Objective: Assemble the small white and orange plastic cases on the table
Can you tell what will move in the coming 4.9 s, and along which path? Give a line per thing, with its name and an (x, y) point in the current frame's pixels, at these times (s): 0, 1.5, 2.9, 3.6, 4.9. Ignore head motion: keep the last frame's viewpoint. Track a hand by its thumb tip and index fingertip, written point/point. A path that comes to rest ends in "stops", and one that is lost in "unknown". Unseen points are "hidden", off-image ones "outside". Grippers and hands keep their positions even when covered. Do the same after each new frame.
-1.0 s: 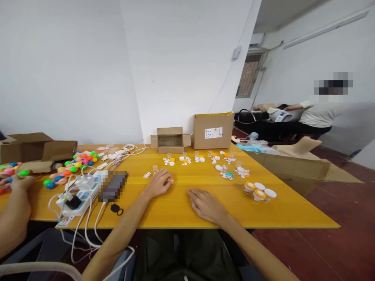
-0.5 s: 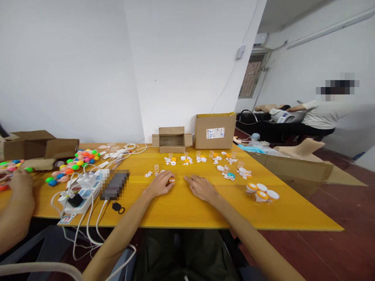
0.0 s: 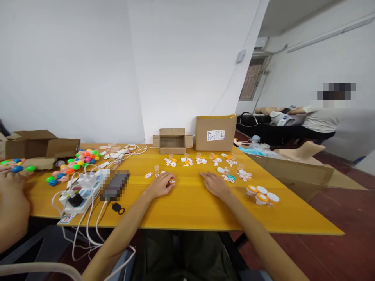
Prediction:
left hand: (172, 184)/(175, 181) (173, 184)/(176, 181) (164, 174)/(168, 170) (157, 168)/(159, 162) (158, 171)/(160, 165)
right hand: (206, 180)/(199, 174) (191, 187)/(181, 182) (194, 194)/(186, 187) (188, 185)/(181, 179) (193, 192)/(185, 186)

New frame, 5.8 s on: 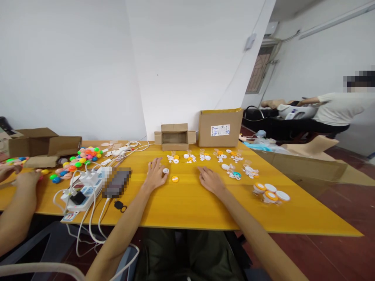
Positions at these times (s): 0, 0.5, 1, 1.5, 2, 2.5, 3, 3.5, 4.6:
white round case lid: (166, 171) (167, 168) (167, 167) (172, 168) (176, 169) (180, 170) (178, 171) (176, 173) (176, 175)
left hand: (165, 173)/(165, 172) (166, 170)/(166, 170) (164, 166)/(167, 171) (170, 166)/(175, 170) (174, 168)/(177, 168) (178, 183)/(176, 169) (178, 181)/(176, 165) stops
right hand: (201, 175)/(197, 170) (199, 182)/(193, 175) (183, 178)/(177, 172) (174, 168)/(169, 166) (176, 168)/(176, 170) (180, 168)/(181, 170) (177, 170)/(178, 173) (175, 172)/(176, 175) (174, 177)/(173, 176)

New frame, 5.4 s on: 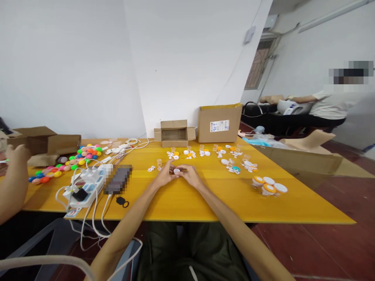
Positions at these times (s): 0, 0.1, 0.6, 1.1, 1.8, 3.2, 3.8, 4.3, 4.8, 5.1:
small white plastic disc: (152, 168) (152, 168) (152, 168) (152, 168) hidden (152, 169) (156, 166) (166, 168) (167, 165) (167, 165)
left hand: (180, 177)/(176, 161) (180, 177)/(176, 161) (180, 176)/(177, 161) (180, 176)/(177, 160) (153, 163)/(154, 162) (151, 171)/(152, 170) (157, 169)/(158, 167) (167, 169)/(168, 169) (167, 168)/(169, 165) (167, 167)/(170, 164)
right hand: (176, 174)/(172, 171) (176, 174)/(172, 171) (174, 174)/(173, 170) (174, 172)/(174, 168) (174, 172)/(173, 166) (163, 173)/(157, 172) (170, 166)/(165, 168) (185, 170)/(181, 172) (178, 174)/(176, 169) (175, 175)/(172, 169)

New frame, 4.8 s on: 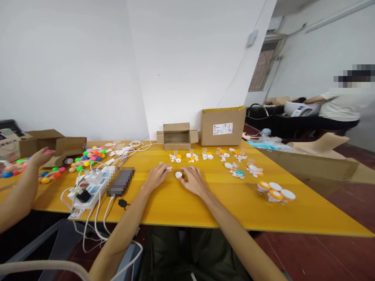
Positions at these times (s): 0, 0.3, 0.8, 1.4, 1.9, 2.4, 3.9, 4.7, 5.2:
white round case lid: (179, 175) (177, 175) (169, 175) (175, 176) stops
small white plastic disc: (169, 168) (170, 168) (171, 168) (172, 169) (176, 172) stops
left hand: (169, 171)/(171, 168) (169, 170)/(172, 167) (170, 170)/(172, 168) (171, 171)/(174, 169) (175, 173)/(178, 171) (176, 172)/(180, 170) stops
right hand: (181, 178)/(178, 172) (177, 178)/(174, 172) (173, 176)/(171, 169) (184, 173)/(183, 175) (180, 169)/(178, 171) stops

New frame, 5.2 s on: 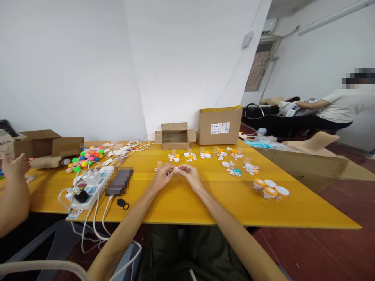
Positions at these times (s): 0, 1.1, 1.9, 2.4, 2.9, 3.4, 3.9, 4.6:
left hand: (177, 170)/(177, 170) (178, 170)/(177, 169) (171, 174)/(170, 174) (176, 170)/(176, 170) stops

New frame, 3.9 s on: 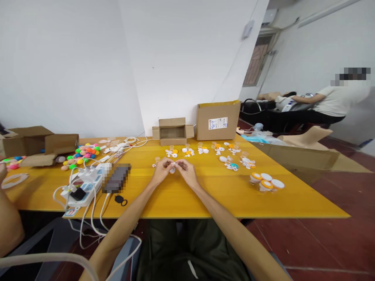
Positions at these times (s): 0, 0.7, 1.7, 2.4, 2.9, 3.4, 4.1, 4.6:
small white plastic disc: (174, 164) (175, 164) (176, 162) (181, 162) stops
small white plastic piece: (154, 165) (154, 165) hidden hidden hidden (154, 162) (167, 162) (171, 163)
left hand: (176, 164)/(174, 165) (176, 164)/(174, 165) (164, 157)/(165, 158) (152, 166)/(155, 165) (154, 165)/(154, 165) (157, 160)/(155, 162) (170, 162)/(166, 162) (173, 165)/(171, 163)
right hand: (174, 165)/(174, 165) (173, 165)/(173, 165) (177, 163)/(176, 164) (181, 160)/(180, 160) (180, 161)/(179, 159) (182, 158)/(181, 162) stops

